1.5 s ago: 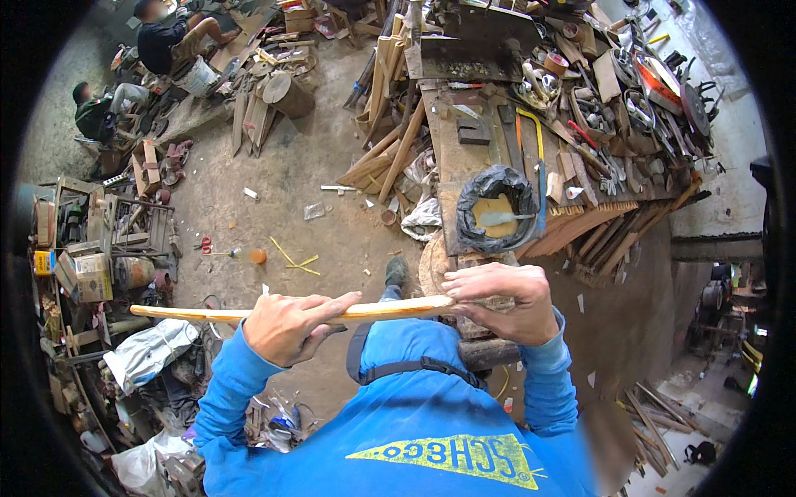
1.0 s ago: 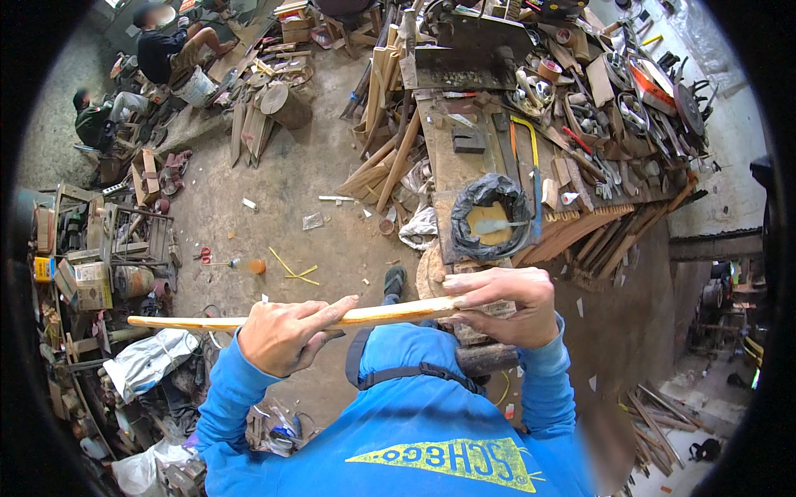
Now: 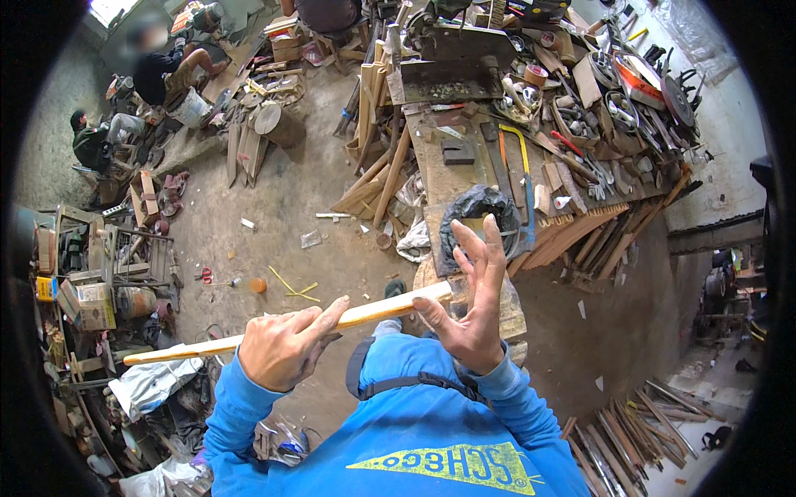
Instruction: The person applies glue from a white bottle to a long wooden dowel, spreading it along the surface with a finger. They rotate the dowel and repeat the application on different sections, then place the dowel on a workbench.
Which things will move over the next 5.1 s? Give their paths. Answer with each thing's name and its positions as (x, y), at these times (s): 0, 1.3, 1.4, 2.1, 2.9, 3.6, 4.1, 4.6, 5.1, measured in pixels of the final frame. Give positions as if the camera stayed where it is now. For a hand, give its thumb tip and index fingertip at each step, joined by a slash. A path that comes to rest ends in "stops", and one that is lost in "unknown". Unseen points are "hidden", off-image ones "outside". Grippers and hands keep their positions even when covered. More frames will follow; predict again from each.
long curved wooden dowel: (292, 331) (287, 324) (275, 322) (279, 324) (286, 327) (288, 325) (288, 322) (310, 315) (287, 204)
white glue bottle: hidden (489, 233) (482, 231) (516, 287) (520, 296) (515, 296) (533, 290) (577, 292) (607, 325)
left hand: (324, 337)/(346, 298) (314, 329)/(337, 286) (313, 327)/(333, 283) (324, 327)/(340, 284) (335, 331)/(353, 291) (340, 330)/(357, 288) (335, 327)/(355, 283) (332, 338)/(351, 301) (359, 224)/(404, 194)
right hand: (412, 306)/(485, 222) (475, 234)/(478, 226) (469, 234)/(469, 224) (500, 301)/(510, 254) (513, 284)/(540, 273) (509, 287)/(537, 276) (542, 281)/(565, 276) (584, 297)/(597, 291) (620, 329)/(618, 327)

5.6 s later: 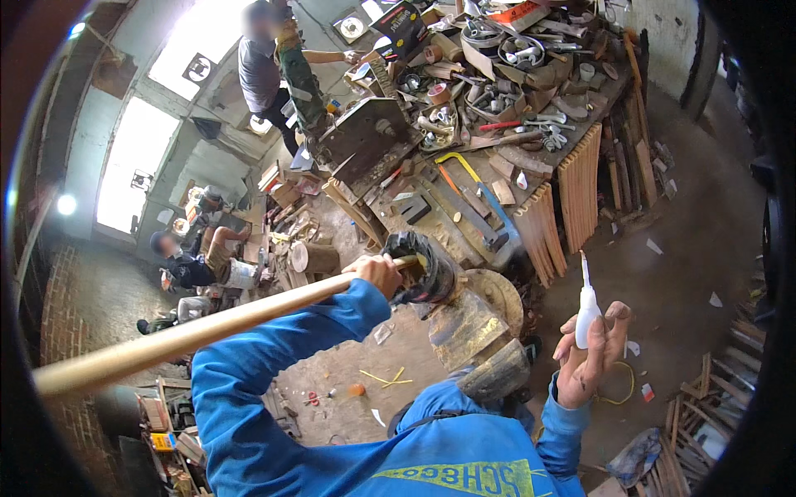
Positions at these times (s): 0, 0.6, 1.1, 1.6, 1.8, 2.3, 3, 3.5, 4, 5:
long curved wooden dowel: (292, 299) (311, 345) (294, 349) (314, 388) (307, 398) (327, 381) (324, 378) (348, 375) (354, 366) (355, 359)
white glue bottle: (588, 317) (593, 296) (537, 278) (471, 237) (446, 252) (376, 329) (374, 330) (389, 317) (386, 308) (380, 308)
left hand: (380, 273)/(379, 259) (392, 298)/(389, 293) (342, 333)/(347, 302) (330, 402)/(325, 364) (322, 409)/(315, 373) (316, 384)/(347, 382) (304, 381)/(342, 383) (339, 350)/(370, 349) (346, 344)/(370, 354) (349, 344)/(372, 350)
right hand: (602, 319)/(606, 305) (610, 293)/(610, 287) (523, 288)/(534, 255) (458, 243)/(469, 232) (432, 259)/(446, 239) (361, 345)/(390, 306) (362, 348)/(377, 316) (381, 324)/(400, 301) (379, 313)/(389, 295) (372, 311)/(384, 294)

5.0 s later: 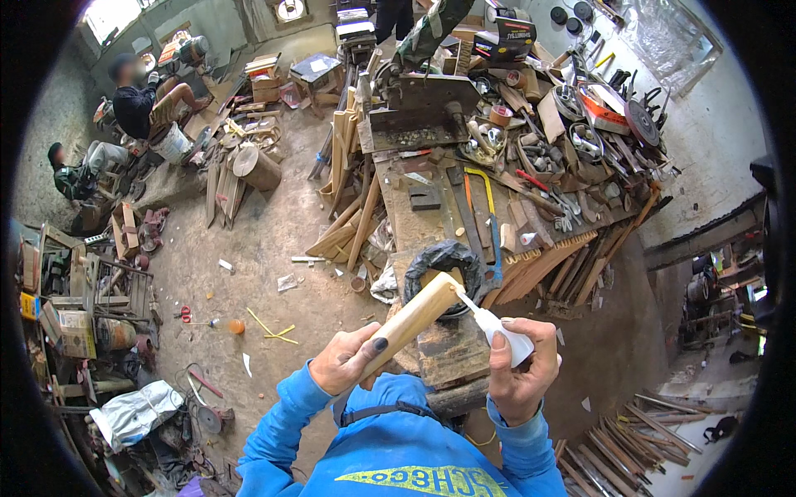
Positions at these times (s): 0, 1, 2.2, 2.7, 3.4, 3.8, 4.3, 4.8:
long curved wooden dowel: (373, 357) (371, 358) (319, 343) (310, 266) (308, 326) (307, 326) (354, 365) (378, 360)
white glue bottle: (504, 337) (503, 340) (510, 270) (594, 361) (588, 352) (554, 325) (451, 274) hidden
left hand: (383, 340)/(390, 349) (382, 342)/(391, 346) (350, 319)/(354, 328) (418, 289)/(406, 284) (415, 301)/(406, 300) (403, 285)/(383, 288) (375, 322)/(385, 334) (399, 336)/(405, 347)
right hand: (495, 337)/(509, 323) (495, 341)/(511, 330) (505, 272)/(507, 264) (600, 362)/(599, 350) (595, 353)/(591, 343) (554, 329)/(554, 317) (457, 282)/(464, 260) (436, 297)/(450, 277)

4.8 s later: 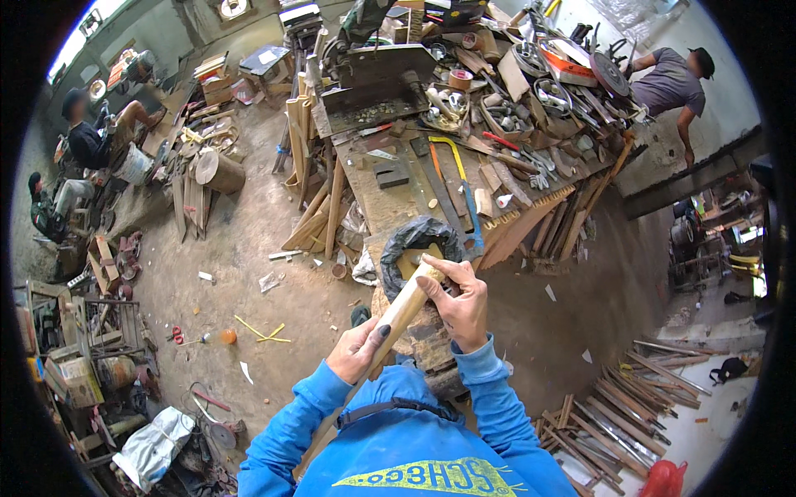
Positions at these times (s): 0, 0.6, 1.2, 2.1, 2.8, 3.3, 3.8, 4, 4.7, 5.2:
long curved wooden dowel: (368, 355) (378, 356) (385, 366) (375, 384) (360, 390) (368, 394) (366, 395) (358, 399) (359, 396) (368, 389)
white glue bottle: hidden hidden (416, 273) (416, 273) (416, 273) (416, 273) (416, 273) (416, 273) (406, 264) (460, 301)
left hand: (385, 327)/(393, 336) (389, 333)/(397, 345) (397, 342)/(406, 349) (385, 368)/(392, 376) (362, 375)/(372, 384) (369, 372)/(386, 379) (368, 380)/(384, 383) (362, 382)/(374, 388) (359, 370)/(377, 383) (371, 365)/(381, 378)
right hand: (417, 282)/(428, 257) (449, 268)/(447, 263) (465, 272)/(449, 259) (423, 300)/(428, 265) (436, 313)/(428, 292) (415, 324)/(427, 288) (415, 329)/(429, 293) (409, 334)/(417, 311) (428, 274)/(411, 269) (458, 312)/(459, 273)

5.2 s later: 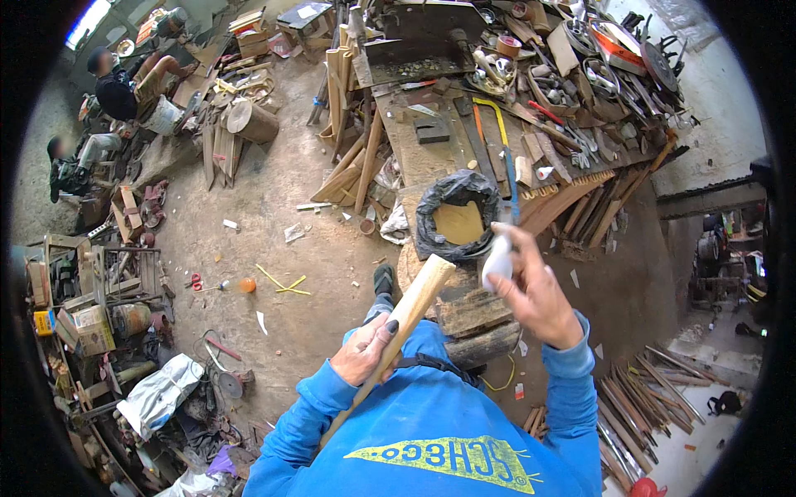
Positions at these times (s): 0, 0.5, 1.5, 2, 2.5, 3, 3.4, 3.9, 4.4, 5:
long curved wooden dowel: (386, 348) (389, 344) (391, 344) (363, 334) (362, 350) (384, 314) (405, 305) (405, 306) (405, 313) (402, 318)
white glue bottle: (498, 262) (511, 291) (514, 289) (486, 217) (445, 219) stops
left hand: (393, 322)/(401, 338) (403, 323)/(405, 340) (403, 322)/(405, 340) (378, 311)/(384, 322) (369, 325)/(392, 331) (404, 278)/(414, 290) (429, 270)/(437, 283) (428, 269)/(434, 284) (425, 276)/(433, 287) (422, 286)/(433, 292)
right hand: (494, 274)/(499, 232) (509, 289)/(521, 274) (506, 286)/(529, 274) (478, 229)/(482, 206) (460, 227)/(461, 224) (486, 217)/(502, 212) (499, 216)/(519, 220) (507, 241)/(492, 202) (502, 235)/(499, 204) (504, 221)/(489, 212)

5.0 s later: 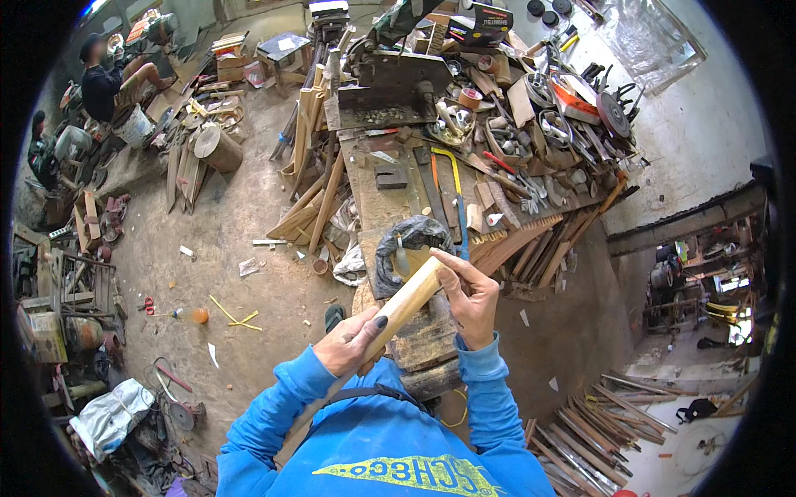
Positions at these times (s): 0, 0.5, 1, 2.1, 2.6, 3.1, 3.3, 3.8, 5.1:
long curved wooden dowel: (362, 349) (351, 342) (361, 379) (487, 368) (515, 397) (571, 426) (584, 413) (549, 340) (512, 244)
left hand: (381, 319)/(390, 326) (378, 334)/(382, 312) (372, 349)/(386, 375) (493, 432)/(507, 387) (535, 438)/(541, 419) (458, 455)/(465, 434) (471, 436)/(474, 420) (402, 430)/(397, 425) (495, 427)/(490, 424)
right hand: (457, 262)/(443, 254) (457, 323)/(458, 279) (486, 325)/(460, 290) (496, 315)/(492, 320) (498, 365)/(495, 365) (588, 438)/(589, 420) (593, 407)/(592, 399) (548, 338)/(550, 334) (511, 248)/(510, 235)

